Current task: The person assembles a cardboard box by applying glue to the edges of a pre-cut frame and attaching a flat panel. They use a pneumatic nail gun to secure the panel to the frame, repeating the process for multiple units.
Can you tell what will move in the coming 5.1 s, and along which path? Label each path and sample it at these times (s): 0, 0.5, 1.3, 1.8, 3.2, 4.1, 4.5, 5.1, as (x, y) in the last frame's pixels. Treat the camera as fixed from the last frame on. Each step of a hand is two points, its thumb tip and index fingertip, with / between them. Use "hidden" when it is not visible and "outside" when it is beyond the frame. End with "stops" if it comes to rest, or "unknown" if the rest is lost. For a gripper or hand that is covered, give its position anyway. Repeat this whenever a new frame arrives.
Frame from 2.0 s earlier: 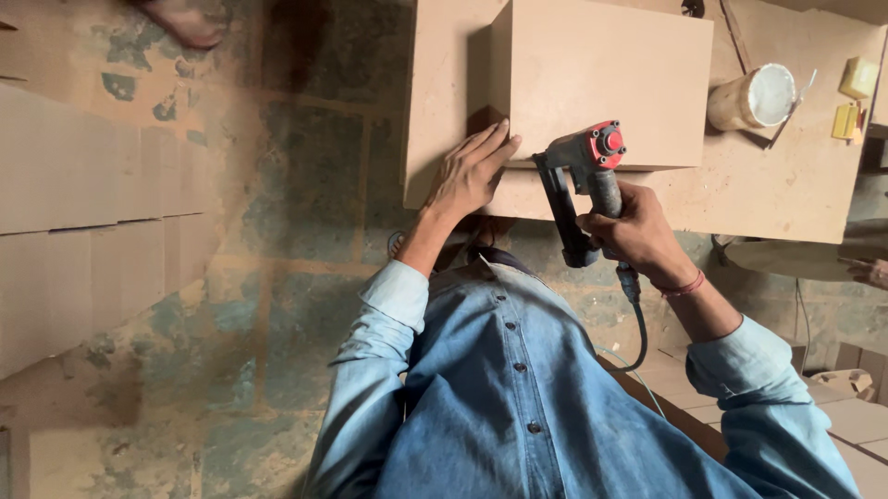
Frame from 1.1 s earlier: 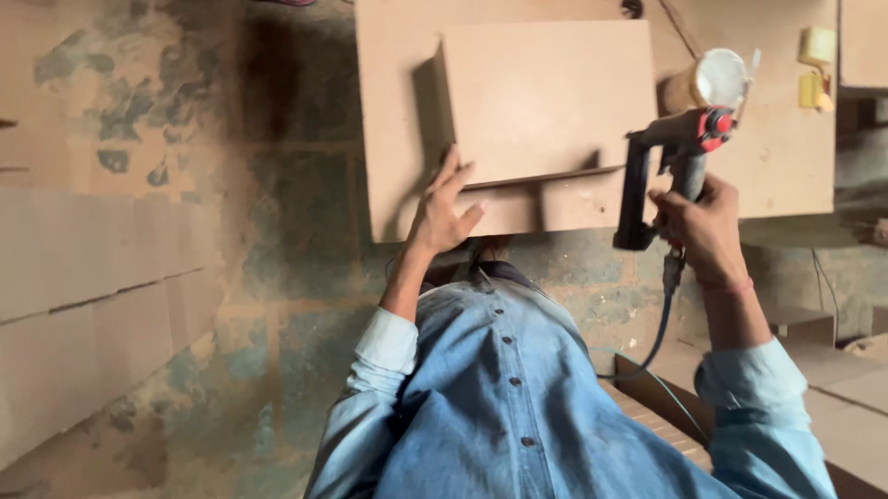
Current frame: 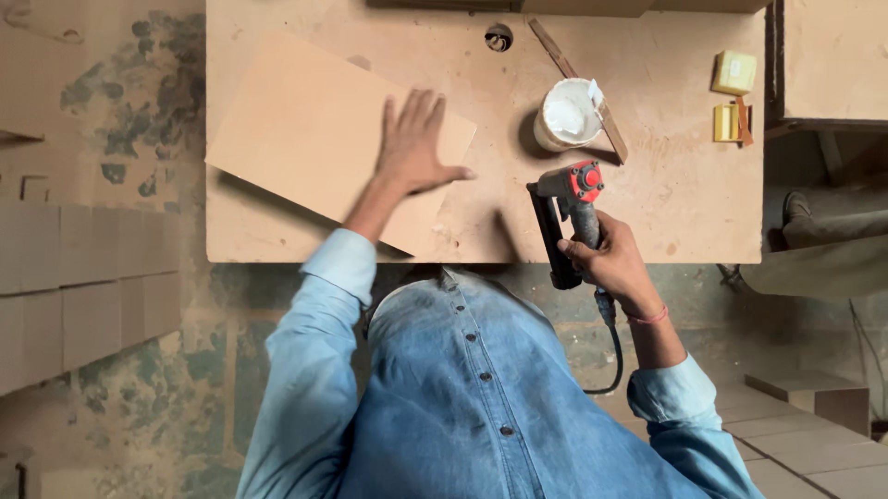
shallow brown board box: (341, 143) (338, 143) (337, 144) (338, 144) (349, 149) (357, 160) (341, 151) (285, 113)
grey and red pneumatic nail gun: (569, 213) (537, 129) (525, 120) (523, 121) (488, 193) (483, 215) (525, 193) (548, 216)
left hand: (468, 178)/(437, 97) (469, 163)/(454, 108) (468, 160)/(458, 111) (467, 162)/(458, 112) (436, 237)/(417, 216) (447, 246)/(400, 216) (387, 280)/(365, 246) (213, 117)/(170, 141)
right hand: (560, 243)/(571, 234) (546, 163)/(545, 152) (542, 154)/(548, 151) (541, 156)/(547, 148) (517, 223)/(521, 211) (514, 248)/(504, 228) (541, 229)/(540, 217) (560, 246)/(553, 229)

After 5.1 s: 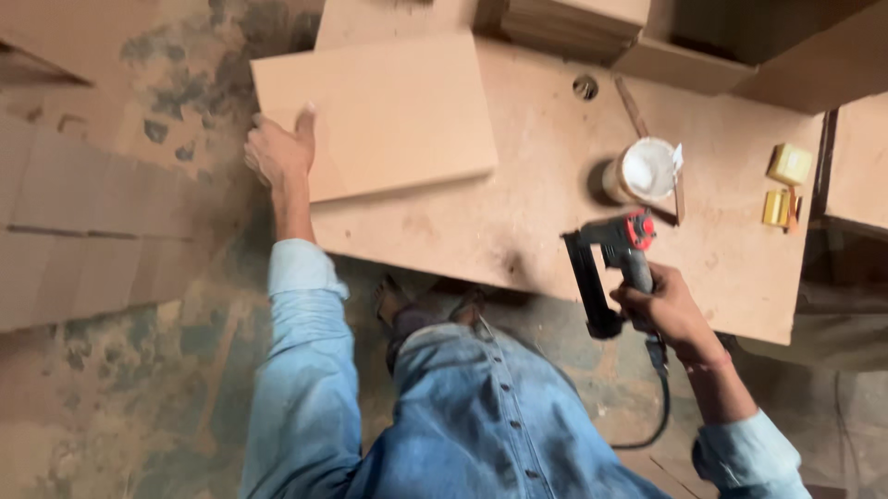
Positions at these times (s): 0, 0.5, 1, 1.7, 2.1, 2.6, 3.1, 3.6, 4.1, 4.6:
shallow brown board box: (375, 116) (401, 176) (400, 169) (403, 165) (406, 171) (408, 174) (414, 178) (414, 184) (415, 174) (431, 176)
grey and red pneumatic nail gun: (610, 263) (622, 222) (585, 189) (574, 201) (566, 213) (546, 246) (544, 255) (526, 282) (535, 302) (602, 301)
left hand: (312, 106)/(262, 119) (493, 222)/(468, 163) (505, 234)/(504, 178) (507, 226)/(497, 200) (501, 232)/(497, 214) (481, 269)/(474, 243) (481, 271)/(476, 250) (461, 293)/(450, 248) (352, 213)/(328, 151) (452, 262)/(442, 234)
right hand: (618, 294)/(612, 276) (633, 257)/(624, 235) (599, 222)/(610, 217) (597, 234)/(604, 226) (587, 244)/(597, 240) (574, 279)/(567, 264) (569, 286)/(562, 269) (554, 312)/(553, 299) (559, 336)/(543, 316) (594, 329)/(599, 325)

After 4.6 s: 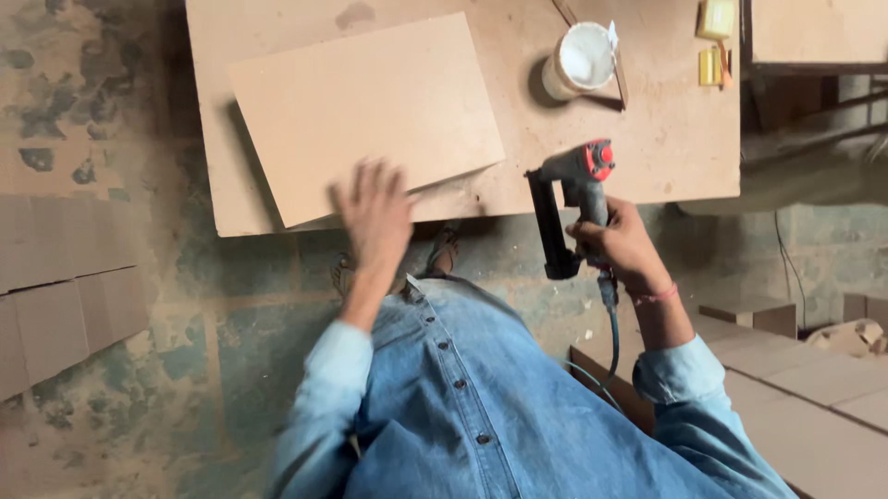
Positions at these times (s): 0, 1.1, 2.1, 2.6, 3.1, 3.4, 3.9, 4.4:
grey and red pneumatic nail gun: (572, 197) (541, 178) (491, 199) (479, 200) (442, 212) (442, 212) (380, 229) (378, 230)
left hand: (415, 204)/(396, 178) (456, 179)/(464, 153) (420, 189)/(428, 167) (410, 191)/(417, 170) (372, 204)/(378, 181) (373, 204)/(380, 181) (326, 218)/(315, 193) (319, 214)/(315, 191)
right hand: (570, 227)/(574, 221) (541, 214)/(543, 198) (489, 234)/(493, 223) (478, 236)/(483, 223) (448, 249)/(451, 238) (445, 250)/(451, 242) (394, 266)/(398, 256) (391, 265)/(394, 256)

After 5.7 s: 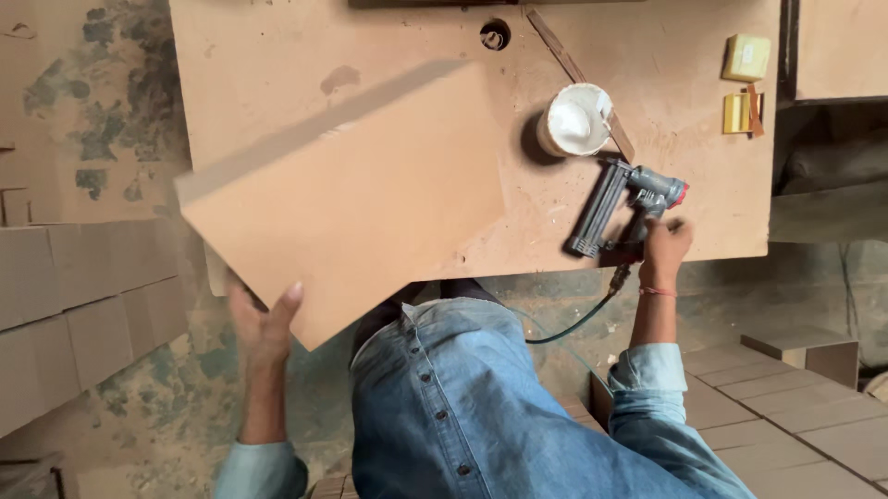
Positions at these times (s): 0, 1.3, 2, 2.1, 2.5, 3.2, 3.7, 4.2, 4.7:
shallow brown board box: (347, 201) (337, 206) (324, 202) (325, 202) (322, 194) (356, 195) (363, 195) (371, 193) (359, 193)
flat glue spreader stick: (616, 130) (515, 177) (458, 155) (457, 179) (464, 184) (499, 271) (479, 285) (412, 302) (409, 300)
left hand: (295, 290)/(255, 253) (216, 229)/(199, 199) (212, 251)/(190, 219) (210, 250)/(189, 218) (210, 249)/(190, 218) (265, 262)/(248, 244) (277, 257)/(266, 251) (263, 246)/(267, 240) (247, 201)/(208, 165)
right hand: (649, 211)/(665, 216) (528, 190)/(520, 182) (476, 175)/(467, 145) (480, 195)/(465, 167) (490, 198)/(470, 171) (500, 288)/(508, 273) (483, 303)/(484, 281) (428, 323)/(419, 291) (436, 319)/(416, 287)

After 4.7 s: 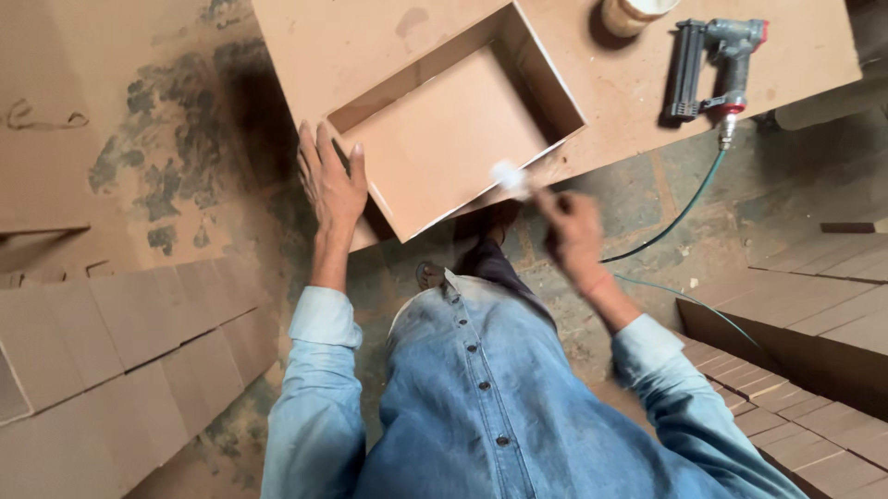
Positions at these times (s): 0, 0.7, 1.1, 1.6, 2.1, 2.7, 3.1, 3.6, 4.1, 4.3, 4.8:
shallow brown board box: (451, 125) (429, 104) (423, 98) (427, 98) (424, 101) (425, 120) (448, 106) (463, 92) stops
flat glue spreader stick: (536, 197) (583, 169) (558, 121) (552, 203) (549, 233) (673, 9) outside (608, 130) (570, 147) (533, 168) (475, 207)
left hand: (360, 149)/(320, 123) (400, 194)/(382, 184) (392, 150)/(383, 158) (391, 155)/(385, 159) (388, 154)/(372, 156) (475, 202)/(429, 196) (522, 152)/(497, 162) (354, 167)/(340, 157) (363, 181)/(362, 176) (365, 180)/(364, 173) (369, 182)/(369, 176)
right hand: (558, 221)/(535, 188) (585, 192)/(580, 169) (557, 143)/(563, 109) (556, 222)/(546, 205) (563, 229)/(559, 232) (661, 22)/(661, 24) outside (606, 151)/(603, 128) (577, 175)/(569, 138) (541, 205)/(526, 167) (481, 239)/(462, 202)

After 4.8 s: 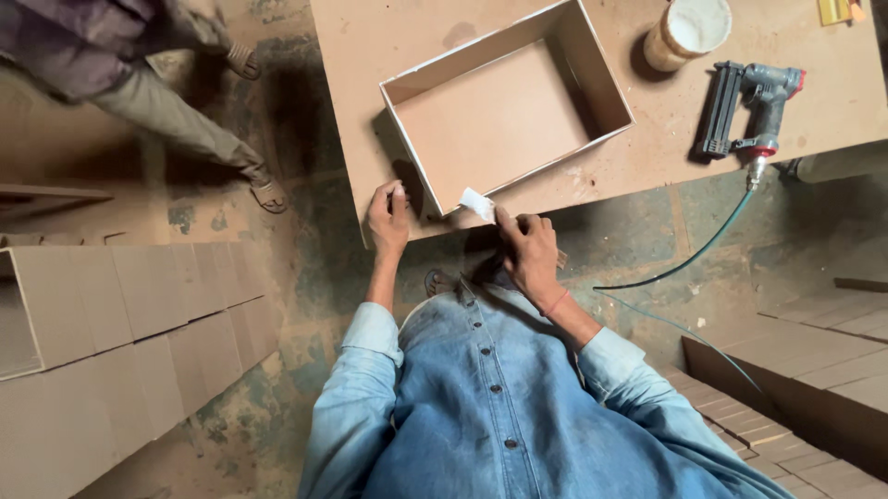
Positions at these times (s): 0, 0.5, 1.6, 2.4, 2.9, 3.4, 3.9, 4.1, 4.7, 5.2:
grey and red pneumatic nail gun: (751, 108) (751, 108) (751, 108) (751, 108) (751, 108) (751, 108) (751, 108) (751, 108) (777, 86) (752, 112)
flat glue spreader stick: (502, 222) (613, 175) (776, 15) stops
flat brown board panel: hidden hidden outside outside (504, 109) (501, 109) (507, 110) (506, 110) (480, 115) (480, 112)
left hand: (399, 185)/(399, 180) (394, 190)/(391, 188) (384, 184)/(379, 185) (478, 153)/(383, 117) (472, 212)/(416, 184) (473, 208)/(424, 183) (463, 215)/(432, 186) (462, 214)/(432, 185) (433, 224)/(411, 202) (437, 220)/(413, 202)
right hand: (503, 254)/(489, 215) (618, 208)/(609, 170) outside outside (609, 83)/(606, 69) (609, 93)/(615, 76) (636, 135)/(633, 126) (637, 137)/(637, 130) (719, 114)/(735, 88) (740, 121)/(735, 123)

